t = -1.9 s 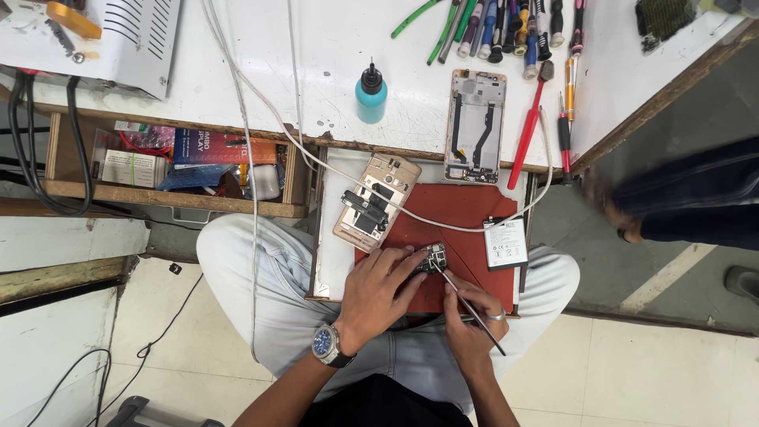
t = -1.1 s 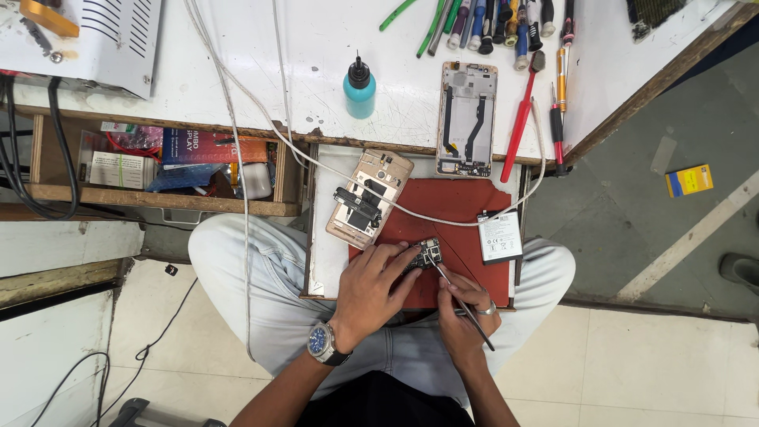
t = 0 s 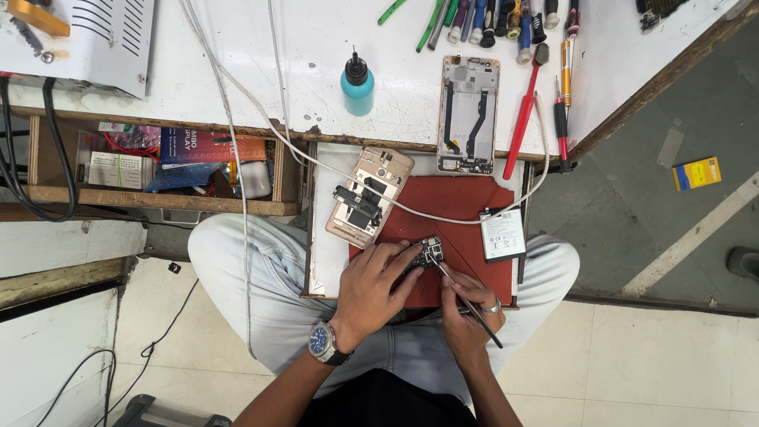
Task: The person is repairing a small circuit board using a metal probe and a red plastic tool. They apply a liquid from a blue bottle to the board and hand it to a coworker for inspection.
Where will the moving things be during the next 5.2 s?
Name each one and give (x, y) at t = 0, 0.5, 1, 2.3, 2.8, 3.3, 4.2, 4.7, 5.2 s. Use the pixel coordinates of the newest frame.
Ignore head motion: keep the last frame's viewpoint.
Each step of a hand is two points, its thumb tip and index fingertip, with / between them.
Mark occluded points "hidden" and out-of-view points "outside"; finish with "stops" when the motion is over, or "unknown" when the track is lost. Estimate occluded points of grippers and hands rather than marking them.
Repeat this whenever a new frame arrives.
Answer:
right hand: (445, 278)/(458, 290) (447, 277)/(460, 288) (449, 276)/(461, 287) (446, 278)/(457, 291) (458, 277)/(475, 288) (443, 281)/(459, 290) (436, 277)/(451, 289) stops

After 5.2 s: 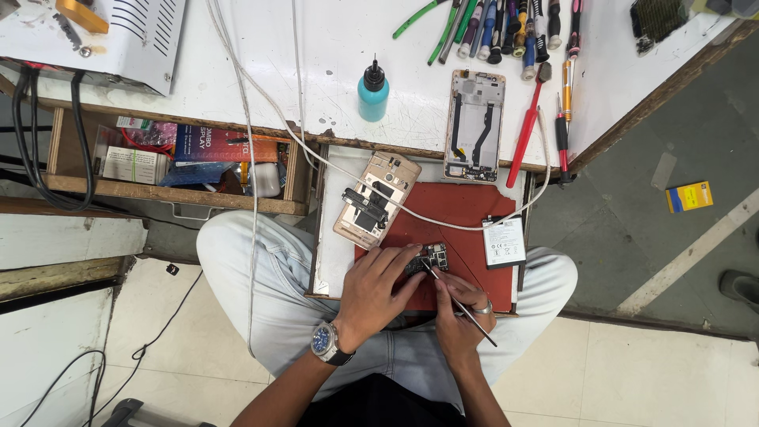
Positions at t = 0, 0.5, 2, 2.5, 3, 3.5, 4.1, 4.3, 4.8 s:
thin metal probe tool: (460, 304) (461, 301) (460, 303) (443, 313) (462, 298) stops
right hand: (440, 281)/(452, 292) (442, 281)/(455, 293) (437, 284)/(450, 293) (425, 285)/(436, 294) (431, 277)/(445, 283) stops

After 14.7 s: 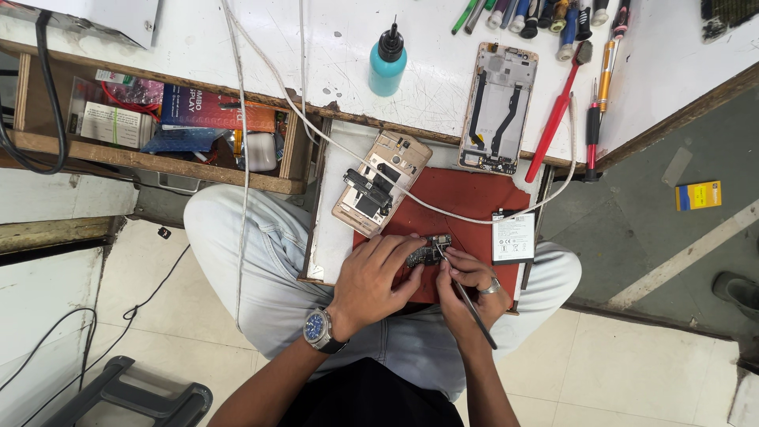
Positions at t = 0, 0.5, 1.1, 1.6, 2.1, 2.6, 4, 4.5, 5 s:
thin metal probe tool: (467, 298) (468, 298) (468, 298) (466, 296) (467, 296) (468, 295) (472, 232) stops
red plastic toothbrush: (559, 111) (559, 111) (559, 111) (559, 111) (559, 111) (559, 111) (559, 111) (558, 209) (439, 284)
right hand: (442, 261)/(457, 279) (441, 263)/(454, 279) (440, 261)/(455, 278) (439, 261)/(454, 276) (441, 260)/(456, 278) (441, 259)/(455, 274) (525, 165)/(572, 150) (552, 268)/(553, 237) (437, 325)/(450, 291)

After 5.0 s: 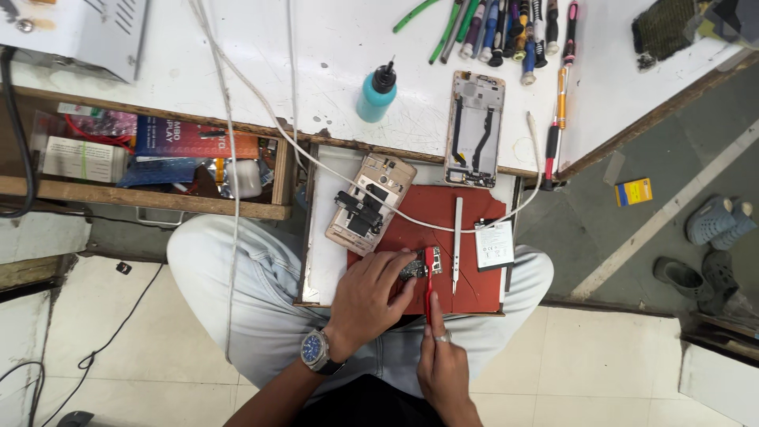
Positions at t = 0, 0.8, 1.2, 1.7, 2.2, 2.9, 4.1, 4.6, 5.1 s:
red plastic toothbrush: (429, 297) (448, 298) (441, 293) (442, 306) (471, 291) (447, 274) (462, 279) (479, 283) (461, 283)
left hand: (414, 283)/(412, 254) (413, 286)/(412, 258) (412, 284)/(409, 257) (407, 285)/(410, 250) (406, 284)/(402, 250) (407, 281)/(403, 247) (402, 288)/(401, 252) (395, 275)/(394, 238) (407, 284)/(407, 251)
right hand: (428, 337)/(438, 303) (447, 332)/(452, 299) (440, 325)/(450, 295) (447, 334)/(448, 305) (480, 290)/(481, 293) (471, 274)/(473, 267) (475, 283)/(476, 276) (483, 281)/(487, 278) (477, 282)/(477, 276)

